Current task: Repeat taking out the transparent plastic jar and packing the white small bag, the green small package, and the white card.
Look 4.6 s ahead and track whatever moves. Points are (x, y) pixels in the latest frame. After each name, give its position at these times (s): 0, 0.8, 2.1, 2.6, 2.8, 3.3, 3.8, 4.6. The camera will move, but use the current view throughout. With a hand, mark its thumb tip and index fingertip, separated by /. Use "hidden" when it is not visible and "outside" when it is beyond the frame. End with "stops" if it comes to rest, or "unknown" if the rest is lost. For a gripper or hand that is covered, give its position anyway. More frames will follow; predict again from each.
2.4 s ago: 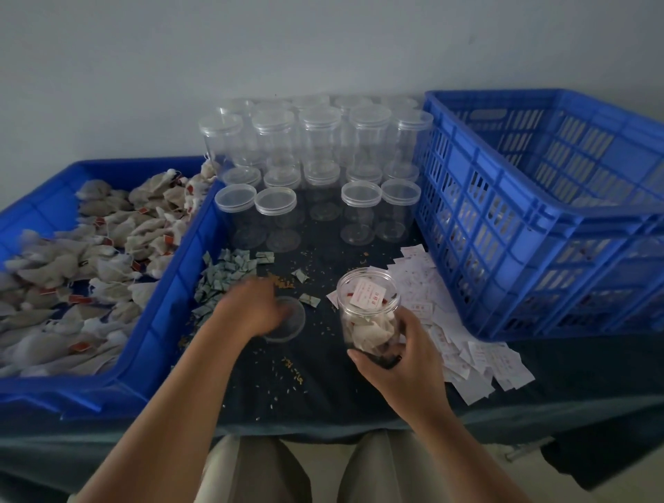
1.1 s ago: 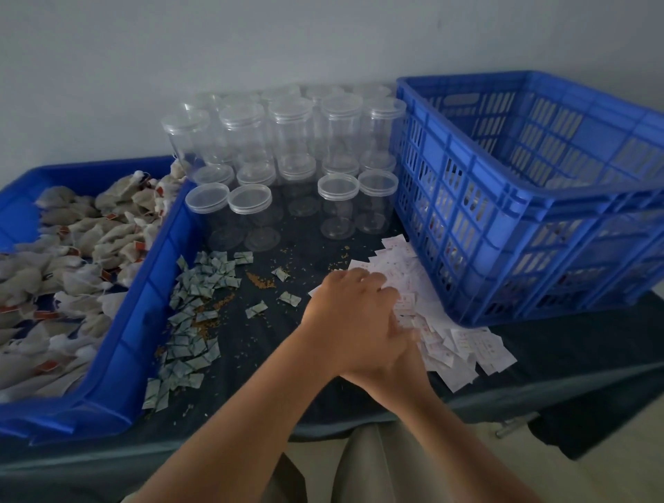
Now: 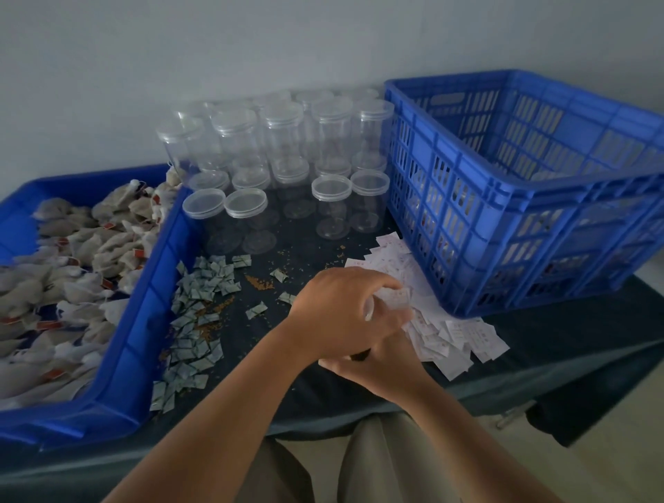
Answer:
clear plastic jar: (363, 324) (622, 140) hidden hidden hidden hidden hidden hidden
clear round lid: (367, 307) outside hidden hidden hidden hidden hidden hidden
clear plastic jar: (252, 226) (252, 226) (252, 226) (252, 226) (252, 226) (252, 226) (251, 229) (303, 299)
clear round lid: (246, 202) (246, 202) (246, 202) (246, 202) (246, 202) (246, 202) (245, 203) (299, 265)
left hand: (409, 307)/(401, 281) (507, 120)/(510, 146) (526, 156)/(507, 195) unknown
right hand: (324, 355)/(350, 293) (641, 123)/outside (495, 189)/(481, 175) (407, 166)/(408, 148) (419, 140)/(426, 138) (342, 218)/(335, 163) (226, 226)/(279, 194) (292, 300)/(307, 287)

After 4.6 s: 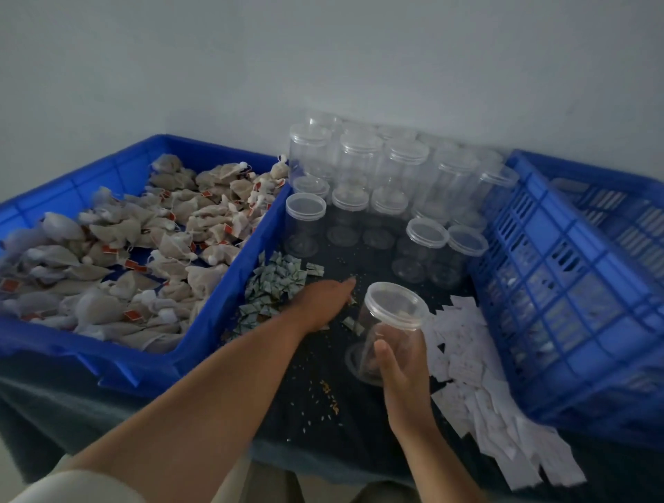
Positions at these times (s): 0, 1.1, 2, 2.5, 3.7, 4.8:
clear round lid: (396, 304) (388, 306) (318, 329) (302, 330) stops
small white tea bags: hidden hidden hidden hidden (226, 195) (375, 348)
left hand: (351, 277)/(346, 306) (431, 320)/(343, 336) (321, 318)/(325, 291) (202, 272)/(220, 249) (232, 181)/(225, 182) (372, 257)/(373, 259)
right hand: (378, 336)/(385, 324) (357, 346)/(401, 324) (383, 342)/(406, 321) (374, 341)/(399, 324) (356, 351)/(384, 323) (357, 352)/(384, 324)

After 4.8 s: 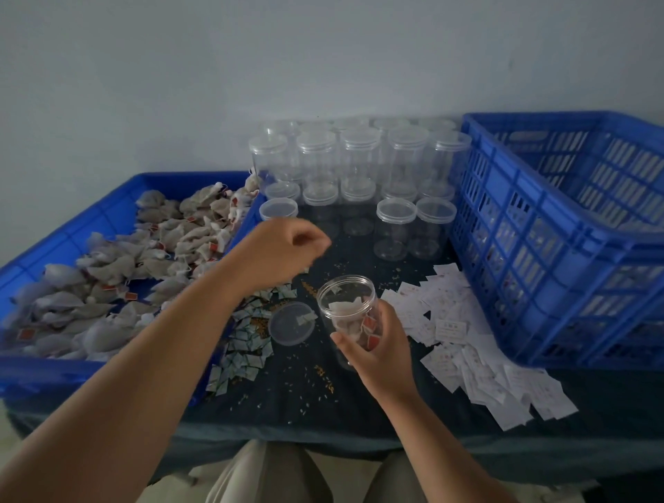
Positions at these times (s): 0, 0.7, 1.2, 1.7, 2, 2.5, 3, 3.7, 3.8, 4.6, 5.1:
small white tea bags: hidden hidden (243, 213) (321, 264) (323, 264) (334, 271) (341, 309) (339, 307) (338, 307) hidden hidden
small white tea bags: hidden hidden hidden hidden hidden hidden (207, 251) (212, 247) (257, 244) (351, 332) (353, 323)
left hand: (329, 242)/(332, 244) (207, 273)/(210, 279) (238, 196)/(240, 196) (327, 253)/(334, 248) (326, 247)/(333, 243) (341, 252)/(345, 244) (200, 265)/(215, 256) (209, 225)/(206, 227) (252, 224)/(249, 223) (325, 313)/(359, 333) (268, 326)/(274, 309)
right hand: (335, 331)/(359, 302) (333, 332)/(352, 306) (332, 331)/(353, 305) (334, 329)/(356, 304) (336, 328)/(358, 303) (337, 327)/(357, 307) (336, 328)/(354, 310) (334, 330)/(353, 309) (333, 329)/(352, 309) (328, 337)/(348, 317) (338, 328)/(355, 311)

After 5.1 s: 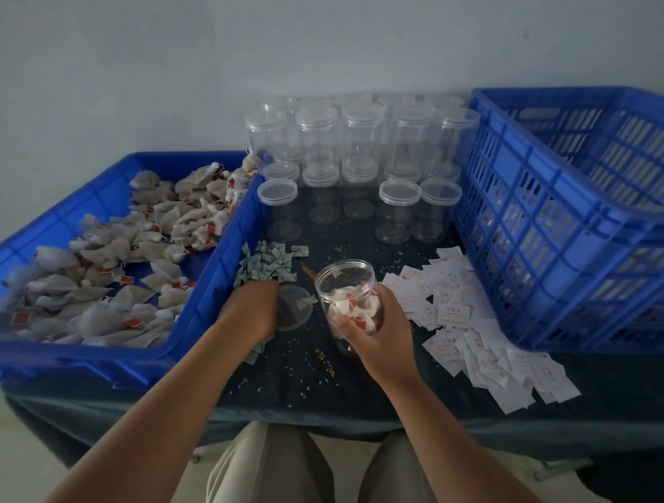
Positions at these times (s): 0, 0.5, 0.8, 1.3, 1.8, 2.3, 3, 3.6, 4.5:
clear plastic jar: (350, 304) (351, 303) (350, 303) (384, 320) (413, 314) (403, 314) (397, 318) (395, 318) (402, 333)
clear round lid: (293, 308) (293, 308) (293, 308) (293, 308) (293, 308) (293, 308) (293, 308) (299, 325) (408, 302)
small white tea bags: (354, 306) (355, 304) (354, 303) (385, 318) (413, 314) (406, 318) (401, 321) (398, 325) hidden
small green packet: hidden hidden hidden (364, 282) (393, 295) (385, 300) hidden hidden hidden
white paper card: hidden hidden hidden hidden (371, 295) (367, 248) (381, 250) (388, 305) hidden
left hand: (267, 309)/(273, 292) (250, 303)/(257, 299) (249, 282)/(250, 295) (356, 279)/(358, 274) (368, 302)/(363, 308) (363, 251)/(361, 252) (375, 247)/(371, 252) (307, 324)/(292, 306) (435, 309)/(404, 276)
right hand: (339, 312)/(356, 294) (341, 310)/(359, 293) (337, 311)/(356, 293) (365, 346)/(398, 298) (398, 326)/(420, 297) (388, 322)/(412, 300) (382, 326)/(407, 306) (382, 333)/(404, 303) (361, 349)/(381, 308)

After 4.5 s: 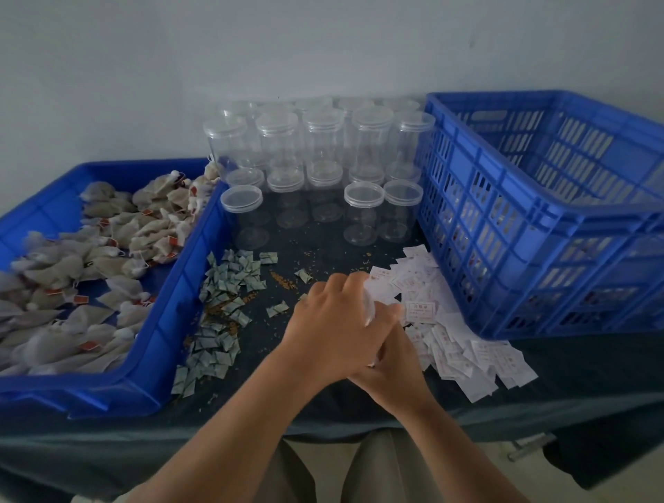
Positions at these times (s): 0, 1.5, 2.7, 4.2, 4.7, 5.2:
clear plastic jar: (370, 334) (373, 322) (349, 331) hidden hidden hidden
clear round lid: (364, 306) (372, 301) (346, 288) hidden hidden hidden
left hand: (399, 309)/(370, 278) (419, 312)/(375, 268) (352, 279)/(366, 253) (561, 172)/(534, 205) (577, 173)/(538, 197) (369, 234)/(371, 233)
right hand: (331, 353)/(350, 310) (338, 346)/(355, 307) (324, 324)/(344, 279) (496, 179)/(494, 170) (464, 110)/(468, 117) (387, 222)/(376, 190)

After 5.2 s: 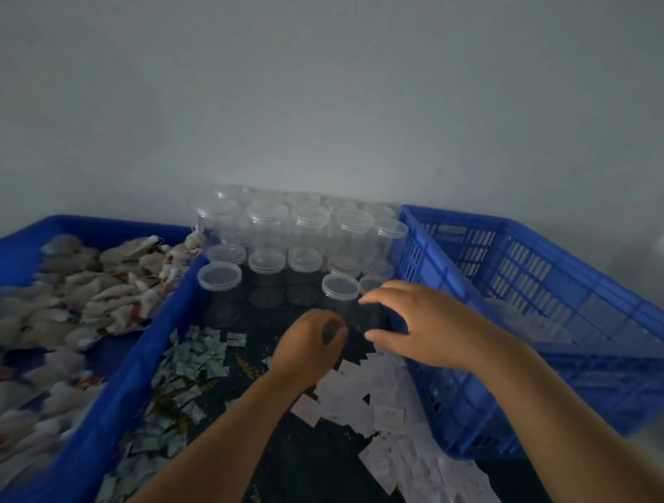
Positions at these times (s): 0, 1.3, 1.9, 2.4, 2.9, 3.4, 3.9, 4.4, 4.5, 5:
clear plastic jar: (221, 300) (280, 335) (282, 417) (282, 418) (283, 408) (300, 400) (288, 404) (284, 404) (284, 404) (278, 407)
clear round lid: (220, 275) (289, 304) (286, 376) (283, 377) (274, 384) (223, 336) (227, 443) stops
small white tea bags: hidden hidden hidden hidden hidden hidden hidden (84, 408) (85, 405) (141, 302)
left hand: (344, 333)/(346, 331) (270, 360)/(262, 372) (303, 341)/(307, 328) (314, 375)/(279, 352) (292, 364)/(242, 350) (236, 322)/(245, 319) (243, 381)/(248, 353) (59, 459)/(85, 423) (68, 428)/(80, 417) (134, 303)/(137, 292)
right hand: (365, 333)/(356, 298) (265, 339)/(295, 316) (276, 415)/(286, 387) (239, 442)/(284, 391) (251, 432)/(302, 385) (265, 423)/(316, 380) (254, 438)/(300, 392) (254, 441)/(299, 388) (255, 440)/(299, 389) (249, 442)/(293, 391)

